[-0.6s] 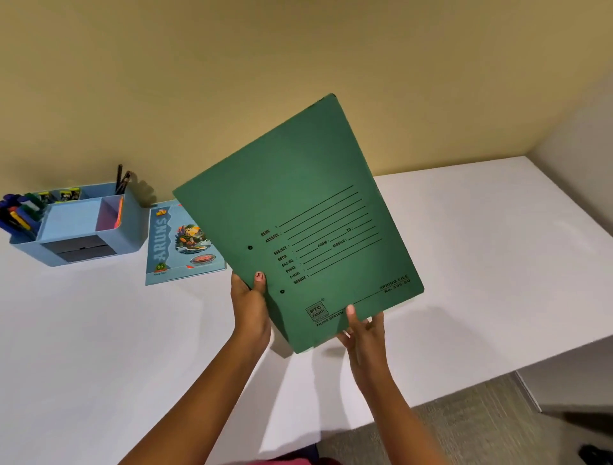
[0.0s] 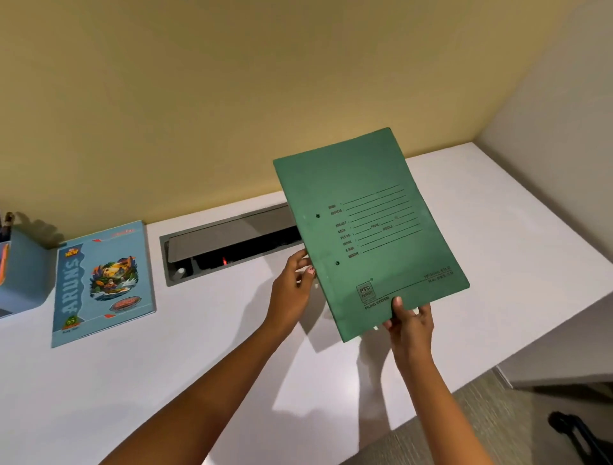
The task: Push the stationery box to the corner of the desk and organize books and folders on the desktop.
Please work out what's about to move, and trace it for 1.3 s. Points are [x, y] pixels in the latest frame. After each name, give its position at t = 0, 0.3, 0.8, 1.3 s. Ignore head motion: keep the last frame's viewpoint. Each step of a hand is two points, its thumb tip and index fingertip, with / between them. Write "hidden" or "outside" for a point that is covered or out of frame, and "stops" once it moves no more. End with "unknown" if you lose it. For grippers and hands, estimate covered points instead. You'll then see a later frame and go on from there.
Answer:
green spring file folders: [369, 230] [383, 226] [370, 221] [368, 221]
left hand: [310, 267]/[307, 248] [348, 263]/[343, 237] [344, 250]/[339, 230] [334, 261]/[335, 241]
right hand: [392, 303]/[403, 293] [406, 278]/[416, 267] [397, 261]/[402, 260] [409, 255]/[406, 273]

